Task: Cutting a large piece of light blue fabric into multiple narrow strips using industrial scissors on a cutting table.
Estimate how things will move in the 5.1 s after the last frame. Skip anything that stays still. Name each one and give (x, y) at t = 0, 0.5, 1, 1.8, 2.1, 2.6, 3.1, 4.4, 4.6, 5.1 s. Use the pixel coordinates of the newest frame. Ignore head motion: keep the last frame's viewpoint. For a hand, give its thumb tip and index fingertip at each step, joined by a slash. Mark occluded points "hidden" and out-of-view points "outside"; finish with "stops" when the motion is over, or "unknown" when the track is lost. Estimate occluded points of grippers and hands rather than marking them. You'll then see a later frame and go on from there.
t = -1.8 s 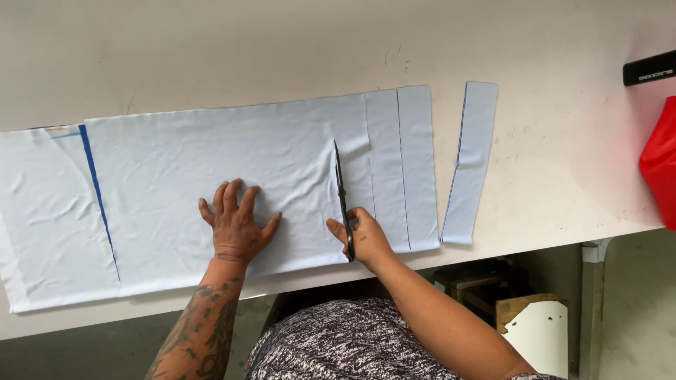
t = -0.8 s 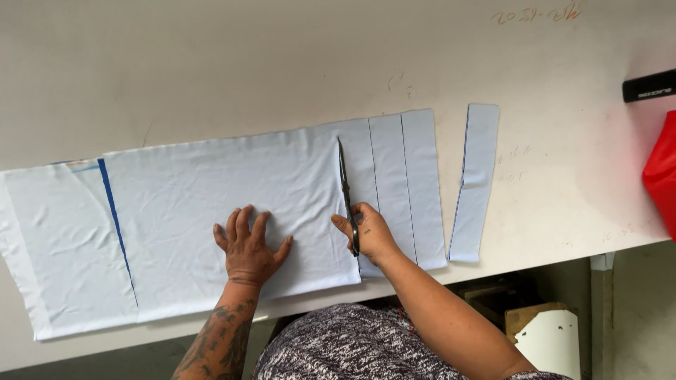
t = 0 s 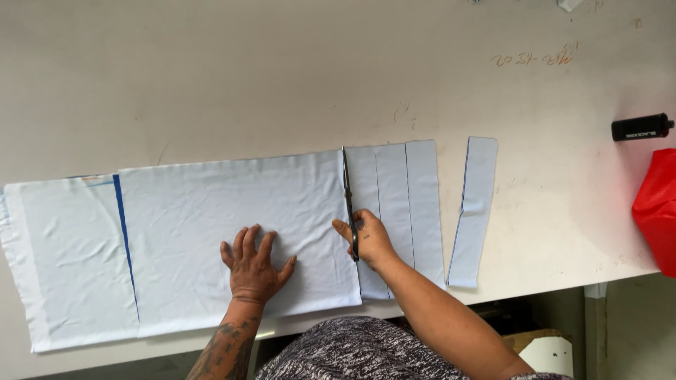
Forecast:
large black tailor's scissors: (350, 204) (362, 287) (364, 362) (333, 338) (334, 340) (335, 339) (336, 340) (330, 310) (327, 296) (328, 287)
left hand: (294, 257)/(272, 236) (290, 255)/(272, 233) (309, 313)/(309, 291) (312, 322)/(323, 301) (312, 322)/(325, 300) (312, 321)/(325, 301) (312, 321)/(326, 302) (306, 326)/(316, 317) (304, 328)/(311, 315) (306, 328)/(312, 321)
right hand: (329, 219)/(346, 223) (342, 323)/(360, 303) outside/(364, 374) (316, 369)/(335, 347) (319, 371)/(336, 350) (319, 369)/(336, 350) (320, 369)/(337, 354) (313, 335)/(329, 328) (308, 318)/(325, 313) (308, 306)/(324, 302)

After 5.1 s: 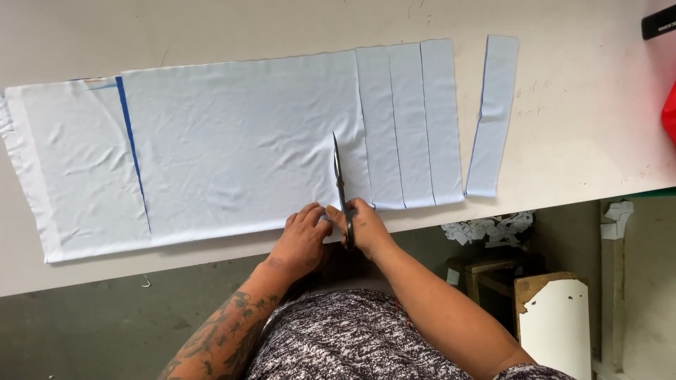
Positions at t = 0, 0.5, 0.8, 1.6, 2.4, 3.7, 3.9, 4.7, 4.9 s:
large black tailor's scissors: (342, 191) (340, 182) (338, 166) (337, 151) (332, 120) (345, 178) (351, 256) (321, 258) (319, 254)
left hand: (320, 240)/(325, 234) (320, 240)/(326, 236) (318, 238)/(326, 236) (214, 167)/(211, 148) (226, 165)/(208, 152) (228, 158)/(209, 148) (230, 163)/(209, 145) (298, 239)/(308, 218) (298, 239)/(308, 218)
right hand: (323, 205)/(338, 212) (322, 197)/(338, 205) (318, 178)/(336, 188) (317, 161)/(335, 173) (314, 133)/(333, 148) (326, 205)/(343, 201) (338, 286)/(350, 271) (304, 283)/(324, 271) (302, 279)/(322, 267)

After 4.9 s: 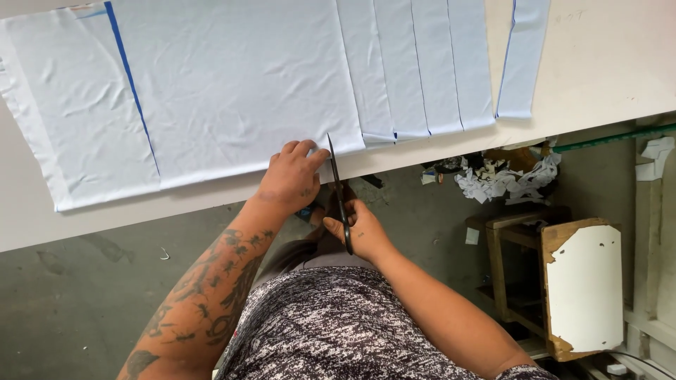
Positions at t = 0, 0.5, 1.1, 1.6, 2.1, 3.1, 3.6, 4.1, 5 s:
large black tailor's scissors: (339, 192) (337, 190) (339, 192) (336, 175) (330, 155) (323, 128) (321, 116) (318, 97) (313, 67)
left hand: (315, 178)/(324, 157) (314, 177)/(324, 157) (315, 178)/(325, 158) (314, 177)/(325, 158) (305, 181)/(316, 174) (311, 185)/(311, 182) (304, 180)/(310, 182) (302, 180)/(312, 181) (204, 87)/(194, 76)
right hand: (323, 216)/(342, 209) (318, 212)/(340, 207) (321, 215)/(340, 213) (318, 198)/(336, 199) (310, 175)/(331, 182) (302, 143)/(322, 157) (300, 135)/(321, 145) (297, 113)/(319, 126) (290, 79)/(315, 98)

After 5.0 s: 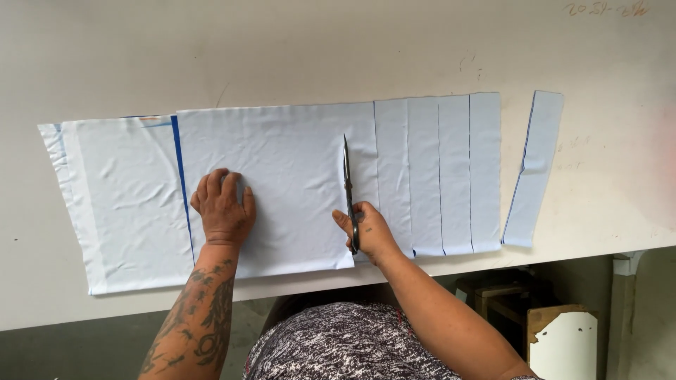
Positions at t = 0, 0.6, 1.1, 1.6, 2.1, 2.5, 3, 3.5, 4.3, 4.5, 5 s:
large black tailor's scissors: (350, 193) (349, 179) (347, 163) (348, 156) (357, 250) (360, 329) (327, 308) (325, 303) (325, 302) (324, 287) (324, 288)
left hand: (245, 190)/(238, 179) (246, 192)/(238, 181) (247, 192)/(239, 181) (247, 192)/(240, 182) (247, 188)/(238, 179) (286, 255)/(288, 239) (303, 282)/(314, 263) (300, 281)/(315, 263) (301, 283)/(316, 265) (300, 284)/(316, 266) (298, 288)/(313, 271)
right hand: (331, 208)/(347, 215) (329, 196)/(345, 204) (327, 180)/(345, 188) (329, 173)/(345, 182) (340, 286)/(358, 267) (348, 361)/(360, 342) (308, 339)/(326, 321) (307, 331)/(327, 315) (307, 328)/(326, 316) (304, 315)/(324, 303) (304, 313)/(321, 307)

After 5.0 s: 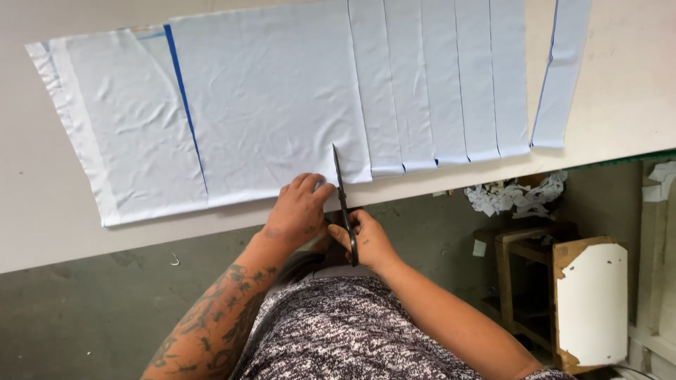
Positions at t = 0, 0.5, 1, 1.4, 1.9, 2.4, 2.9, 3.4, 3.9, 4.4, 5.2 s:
large black tailor's scissors: (344, 204) (340, 185) (338, 166) (333, 150) (333, 136) (331, 124) (329, 107) (326, 88) (324, 70) (322, 59) (344, 207)
left hand: (318, 207)/(331, 190) (316, 211)/(321, 204) (322, 217)/(318, 208) (285, 164)/(293, 160) (246, 122)/(243, 109) stops
right hand: (326, 225)/(342, 227) (323, 207)/(340, 209) (318, 184)/(335, 190) (313, 164)/(333, 175) (312, 149)/(334, 162) (309, 139)/(331, 152) (307, 123)/(327, 136) (306, 104)/(327, 118) (301, 84)/(323, 100) (300, 72)/(323, 91) (330, 238)/(349, 223)

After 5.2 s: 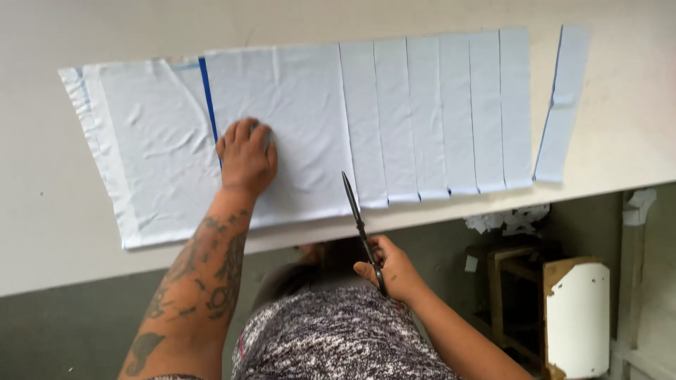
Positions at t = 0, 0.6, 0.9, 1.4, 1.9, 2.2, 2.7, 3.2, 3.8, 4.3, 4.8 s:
large black tailor's scissors: (362, 231) (341, 264) (333, 250) (332, 246) (332, 244) (333, 248) (329, 229) (325, 213) (323, 196) (322, 186) (319, 176)
left hand: (271, 144)/(267, 132) (306, 226)/(316, 210) (306, 229)/(318, 210) (305, 229)/(319, 209) (305, 229)/(319, 209) (306, 229)/(319, 211) (305, 231)/(321, 213) (299, 233)/(310, 225) (303, 242)/(302, 228) (294, 231)/(302, 229) (260, 173)/(267, 159)
right hand: (352, 262)/(366, 246) (326, 292)/(341, 277) (318, 277)/(334, 266) (315, 274)/(332, 262) (316, 270)/(333, 261) (318, 272)/(331, 266) (311, 252)/(328, 250) (306, 233)/(325, 233) (303, 212)/(321, 216) (302, 201)/(320, 208) (300, 193)/(321, 200)

